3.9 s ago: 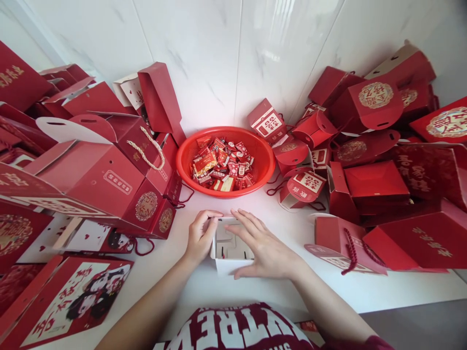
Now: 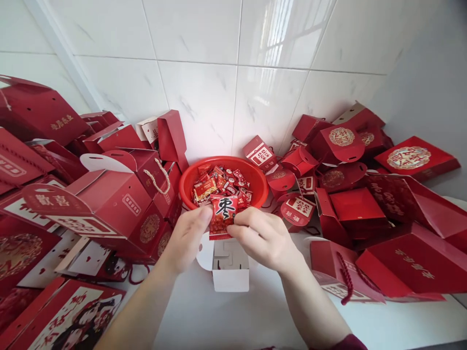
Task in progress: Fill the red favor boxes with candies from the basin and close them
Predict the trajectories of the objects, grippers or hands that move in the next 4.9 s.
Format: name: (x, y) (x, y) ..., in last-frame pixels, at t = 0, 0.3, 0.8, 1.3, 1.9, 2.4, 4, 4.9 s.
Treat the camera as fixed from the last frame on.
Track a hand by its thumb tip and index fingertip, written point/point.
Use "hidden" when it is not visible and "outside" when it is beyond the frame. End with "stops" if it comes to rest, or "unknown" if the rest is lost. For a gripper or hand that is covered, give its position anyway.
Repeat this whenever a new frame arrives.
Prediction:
red date snack packet with black character: (223, 215) (217, 209) (229, 220) (230, 221) (227, 220) (226, 220) (225, 259) (226, 260)
left hand: (210, 215)/(216, 231) (216, 202)/(223, 210) (228, 210)/(228, 224) (230, 213)/(224, 229) (237, 226)/(235, 230) (236, 229)/(230, 231) (233, 287)/(228, 239) (232, 282)/(222, 240)
right hand: (239, 227)/(230, 235) (232, 214)/(240, 222) (229, 204)/(234, 224) (230, 205)/(240, 224) (225, 209)/(228, 219) (227, 210)/(231, 220) (230, 269)/(231, 268) (228, 211)/(223, 214)

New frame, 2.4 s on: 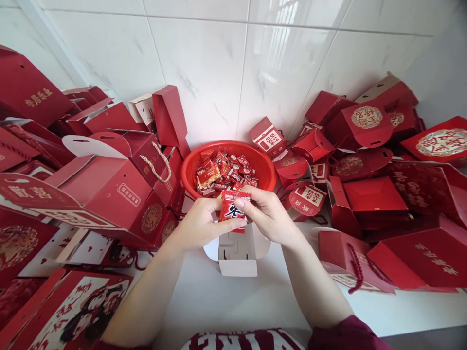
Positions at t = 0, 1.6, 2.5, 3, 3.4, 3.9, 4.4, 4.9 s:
red date snack packet with black character: (233, 210) (229, 246) stops
dark red candy packet with gold print: hidden hidden hidden (238, 180) (244, 176) (236, 204) (231, 206) (239, 212)
left hand: (245, 222)/(238, 222) (239, 275)/(233, 227) (237, 270)/(226, 228) (236, 270)/(229, 231) (236, 273)/(228, 235) (226, 213)/(225, 217) (233, 210)/(233, 221) (237, 214)/(228, 232)
right hand: (235, 201)/(239, 211) (235, 257)/(236, 256) (235, 200)/(228, 203) (236, 183)/(236, 182) (250, 170)/(246, 167) (249, 196)/(245, 188) (238, 198)/(237, 197) (235, 206)/(229, 226)

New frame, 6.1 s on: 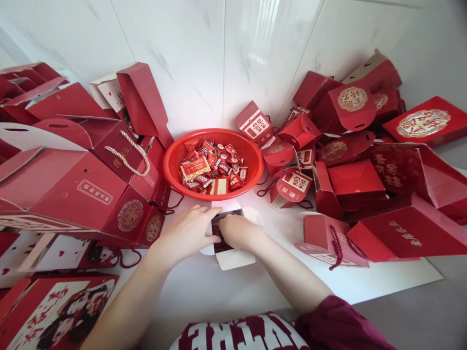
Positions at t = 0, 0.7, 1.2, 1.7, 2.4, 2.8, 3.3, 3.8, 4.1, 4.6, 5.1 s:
small red favor box with white interior: (232, 238) (218, 246) stops
dark red candy packet with gold print: (228, 230) (228, 241) stops
orange-red candy with gold lettering: hidden hidden hidden hidden hidden (222, 204) (213, 206) (216, 215) (212, 214) (219, 213) (218, 217)
left hand: (217, 236)/(224, 211) (205, 215)/(208, 214) (203, 216)/(208, 195) (204, 218)/(209, 195) (205, 201)/(214, 191) (201, 194)/(207, 188) (211, 206)/(209, 217) (217, 221)/(219, 212) (215, 220)/(214, 220) (214, 218)/(209, 229) (217, 227)/(207, 238)

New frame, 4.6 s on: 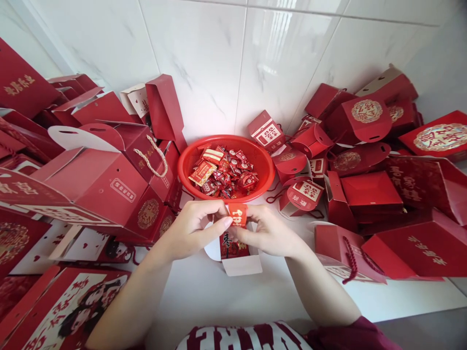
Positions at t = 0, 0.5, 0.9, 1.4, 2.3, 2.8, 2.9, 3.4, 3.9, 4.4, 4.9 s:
orange-red candy with gold lettering: (236, 215) (235, 218) (235, 221) (234, 215) (231, 215) (230, 219) (232, 213) (232, 229) (232, 229) (232, 229) hidden
left hand: (232, 219)/(226, 229) (235, 228)/(225, 238) (236, 231)/(237, 243) (232, 223)/(230, 231) (229, 221)/(221, 232) (228, 224)/(224, 231) (228, 223)/(225, 230) (216, 223)/(217, 226) (199, 220)/(207, 212) (215, 240)/(218, 216) (230, 252)/(232, 251)
right hand: (233, 231)/(233, 234) (230, 225)/(233, 255) (231, 230)/(239, 260) (231, 221)/(235, 246) (230, 217)/(234, 228) (236, 211)/(236, 224) (236, 215)/(232, 213) (243, 217)/(243, 223) (277, 208)/(267, 203) (253, 260)/(258, 214) (250, 259)/(245, 241)

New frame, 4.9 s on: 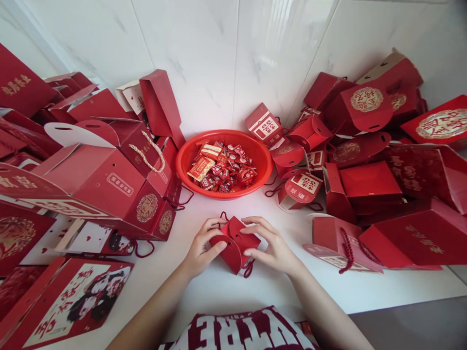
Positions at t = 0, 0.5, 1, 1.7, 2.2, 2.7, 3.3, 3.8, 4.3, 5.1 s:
small red favor box with white interior: (235, 244) (213, 251) (204, 257) (198, 294) (113, 240) outside outside (9, 137) outside outside
left hand: (226, 243)/(229, 243) (208, 230)/(210, 224) (216, 265)/(217, 233) (205, 300)/(217, 263) unknown
right hand: (246, 250)/(241, 233) (235, 261)/(223, 251) (242, 256)/(228, 249) (246, 249)/(234, 248) stops

